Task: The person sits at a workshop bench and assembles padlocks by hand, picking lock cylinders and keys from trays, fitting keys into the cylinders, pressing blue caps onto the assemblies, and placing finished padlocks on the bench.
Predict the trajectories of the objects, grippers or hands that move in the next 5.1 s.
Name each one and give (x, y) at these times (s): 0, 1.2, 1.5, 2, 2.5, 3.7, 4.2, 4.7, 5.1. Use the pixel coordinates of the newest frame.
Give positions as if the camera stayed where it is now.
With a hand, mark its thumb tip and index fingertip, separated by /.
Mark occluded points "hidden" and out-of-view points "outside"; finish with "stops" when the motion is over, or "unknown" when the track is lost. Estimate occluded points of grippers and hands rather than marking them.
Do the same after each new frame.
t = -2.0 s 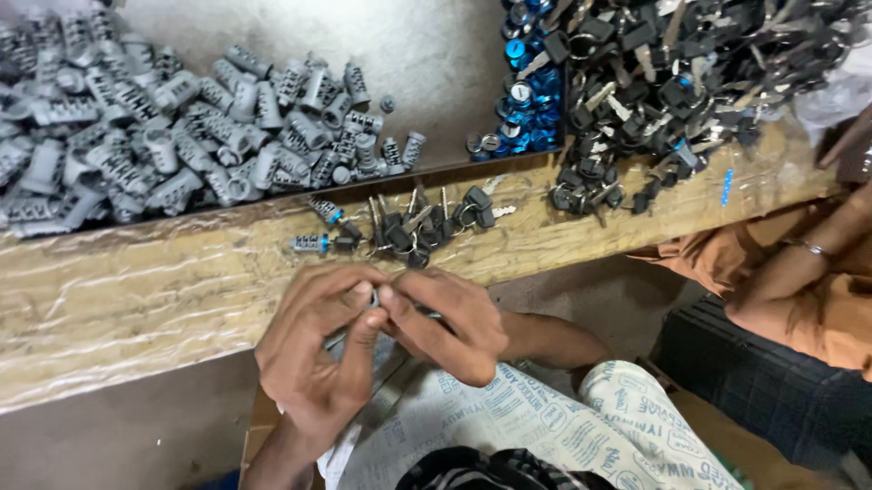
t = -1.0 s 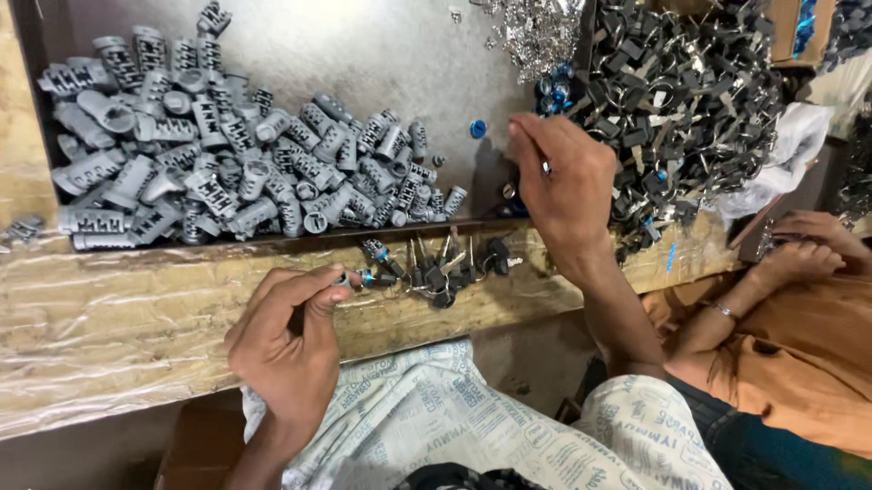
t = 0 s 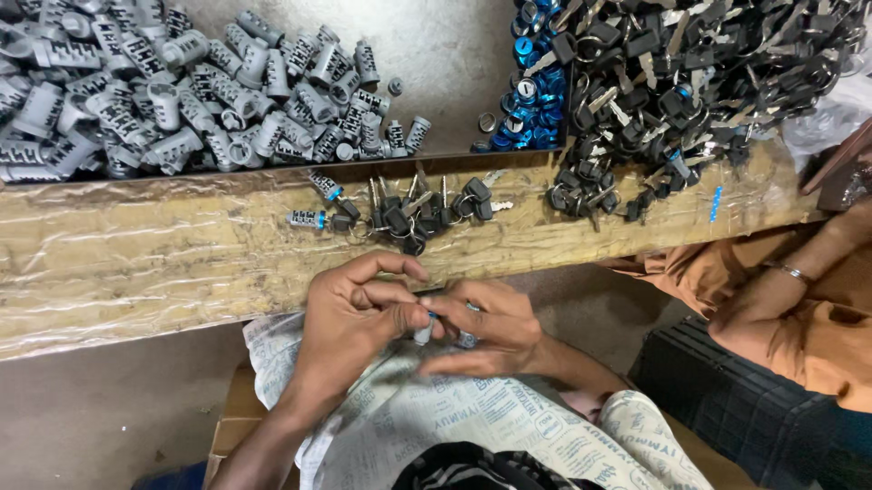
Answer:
bunch of black-headed keys: (413, 212) (367, 233) (389, 226) (416, 225) (431, 213) (413, 194) (368, 236) (381, 208) (381, 208)
grey lock cylinder: (422, 331) (310, 235) (319, 240) (346, 247) (332, 247) (325, 240) (311, 230) (296, 219) (296, 219)
blue lock cap: (432, 316) (314, 230) (323, 237) (350, 244) (336, 242) (334, 239) (352, 238) (314, 213) (314, 213)
left hand: (424, 312)/(424, 286) (329, 229)/(331, 213) (330, 234)/(341, 218) (357, 245)/(353, 222) (337, 239)/(351, 228) (341, 243)/(344, 225) (349, 258)/(364, 237) (292, 246)/(288, 224) (386, 261)/(395, 248)
right hand: (428, 354)/(431, 299) (386, 247)/(390, 235) (429, 227)/(402, 208) (424, 256)/(400, 244) (437, 231)/(454, 202) (385, 242)/(375, 219) (385, 206)/(362, 187) outside (413, 263)/(407, 245)

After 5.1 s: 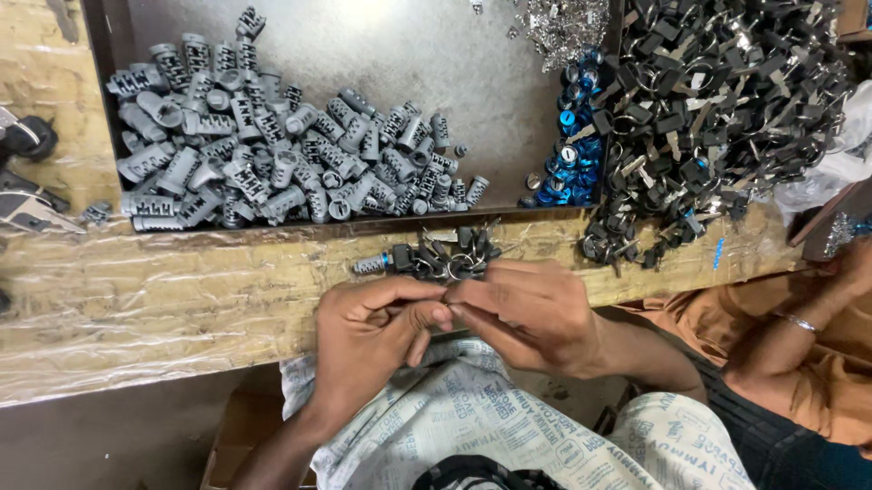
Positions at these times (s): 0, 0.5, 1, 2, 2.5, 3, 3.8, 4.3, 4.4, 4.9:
grey lock cylinder: (476, 191) (476, 191) (476, 191) (476, 191) (476, 191) (476, 191) (476, 191) (476, 191) (476, 191) (472, 249)
left hand: (434, 301)/(441, 290) (355, 263)/(354, 254) (364, 269)/(370, 268) (447, 292)/(449, 292) (390, 271)/(395, 276) (390, 264)/(392, 266) (426, 311)/(440, 306) (430, 310)/(437, 300) (426, 310)/(431, 303) (355, 279)/(367, 277)
right hand: (463, 306)/(459, 290) (428, 1)/(423, 1) (427, 42)/(429, 42) (469, 288)/(461, 286) (416, 74)/(411, 67) unknown

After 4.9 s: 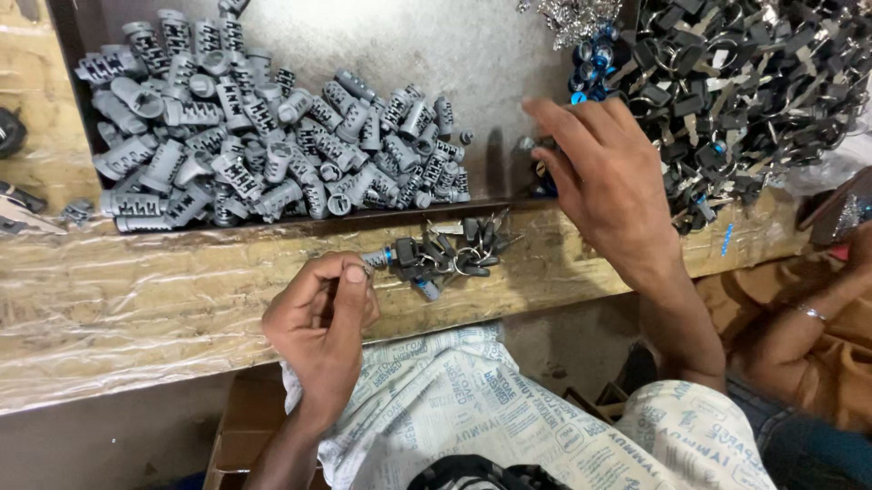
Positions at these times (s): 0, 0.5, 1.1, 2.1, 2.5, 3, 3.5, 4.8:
grey lock cylinder: (476, 240) (472, 300) (460, 308) (464, 312) (456, 314) (430, 335) (364, 280) (455, 373)
left hand: (354, 271)/(367, 269) (446, 303)/(461, 316) (438, 304)/(435, 312) (439, 308)/(437, 316) (437, 312)/(428, 312) (436, 346)/(417, 322) (354, 278)/(342, 269) (448, 361)/(443, 334)
right hand: (528, 155)/(517, 119) (478, 305)/(486, 281) (457, 314)/(469, 289) (459, 328)/(467, 294) (449, 330)/(464, 301) (418, 342)/(439, 324) (531, 145)/(535, 137) (461, 390)/(464, 345)

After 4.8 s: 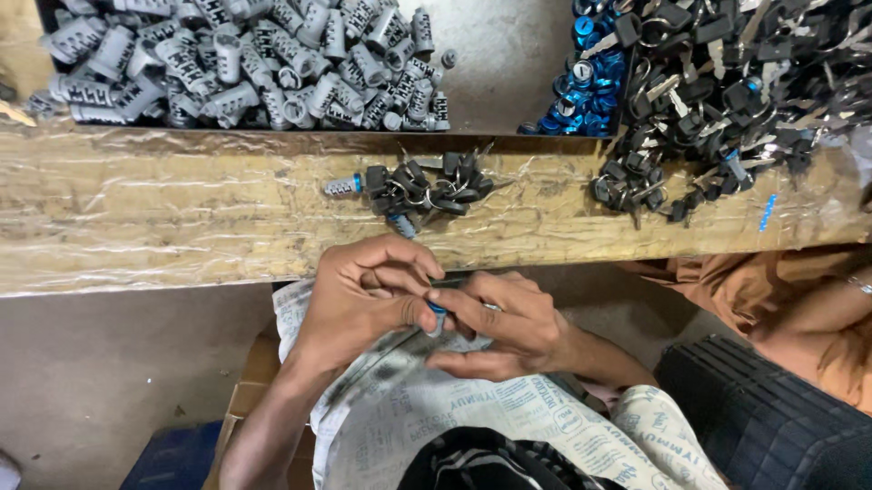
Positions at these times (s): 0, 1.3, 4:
bunch of black-headed keys: (428, 186) (437, 212) (413, 190)
grey lock cylinder: (433, 323) (365, 227) hidden
blue lock cap: (436, 308) (372, 225) hidden
left hand: (431, 314)/(428, 286) (373, 229)/(375, 208) (283, 202)/(296, 194)
right hand: (439, 342)/(443, 294) (454, 228)/(460, 231) unknown

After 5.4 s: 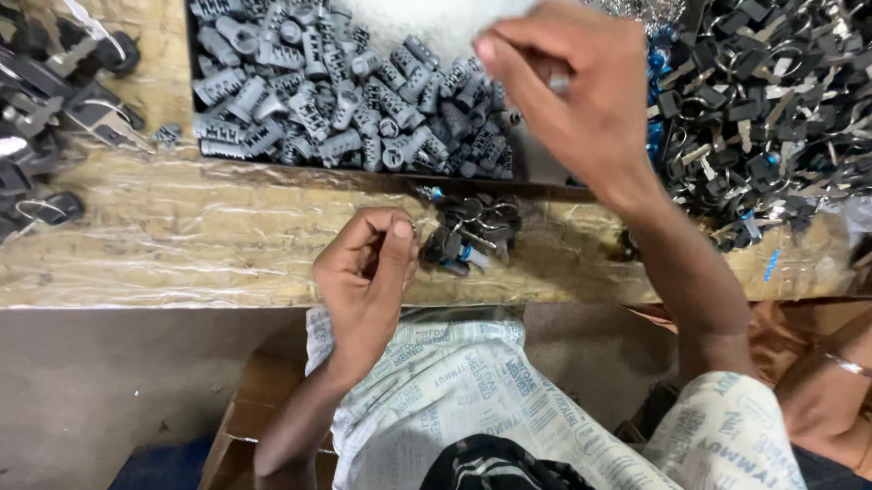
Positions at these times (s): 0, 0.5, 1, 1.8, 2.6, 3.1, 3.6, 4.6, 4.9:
grey lock cylinder: (502, 94) (502, 94) (502, 94) (502, 94) (502, 94) (502, 94) (522, 188) (484, 253) (485, 261)
left hand: (405, 225)/(415, 232) (386, 227)/(399, 232) (370, 229)/(386, 230) (468, 282)/(479, 282) (463, 279)/(471, 275) (424, 245)/(426, 250) (436, 248)/(456, 257) (463, 250)/(452, 254) (480, 268)/(470, 252)
right hand: (489, 57)/(490, 62) outside (451, 54)/(450, 45) (495, 281)/(513, 284) (465, 289)/(477, 263) (526, 95)/(530, 78) (538, 190)/(541, 163) (482, 268)/(489, 239) (479, 277)/(488, 244)

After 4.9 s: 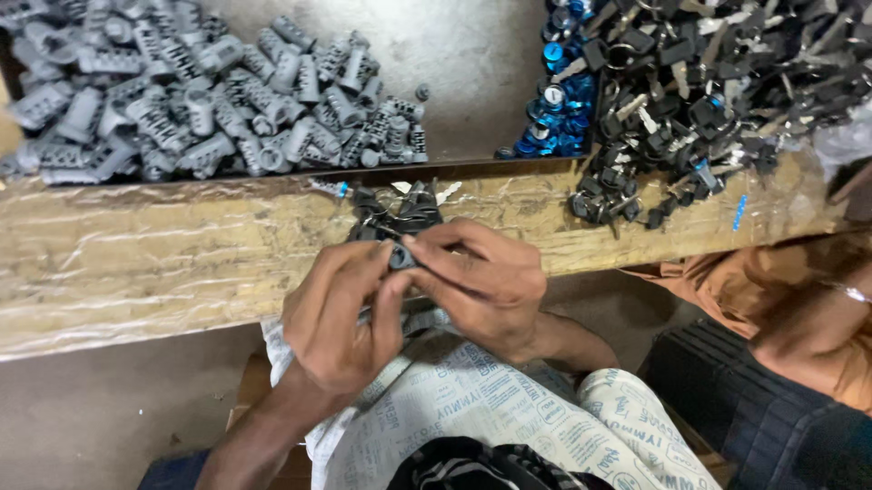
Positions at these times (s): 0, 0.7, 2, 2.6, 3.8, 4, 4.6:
grey lock cylinder: (399, 256) (309, 253) (423, 345) (365, 318) (280, 267) (277, 263) (303, 238)
blue lock cap: hidden hidden (428, 335) (377, 315) (299, 263) (296, 259) (316, 229)
left hand: (403, 262)/(387, 246) (302, 256)/(290, 244) (429, 342)/(419, 326) (375, 318)/(377, 300) (299, 261)/(295, 240) (298, 257)/(296, 238) (320, 234)/(320, 220)
right hand: (412, 270)/(411, 235) outside (440, 337)/(439, 314) (413, 311)/(401, 303) (455, 234)/(451, 213) (409, 250)/(400, 217) (397, 224)/(377, 196)

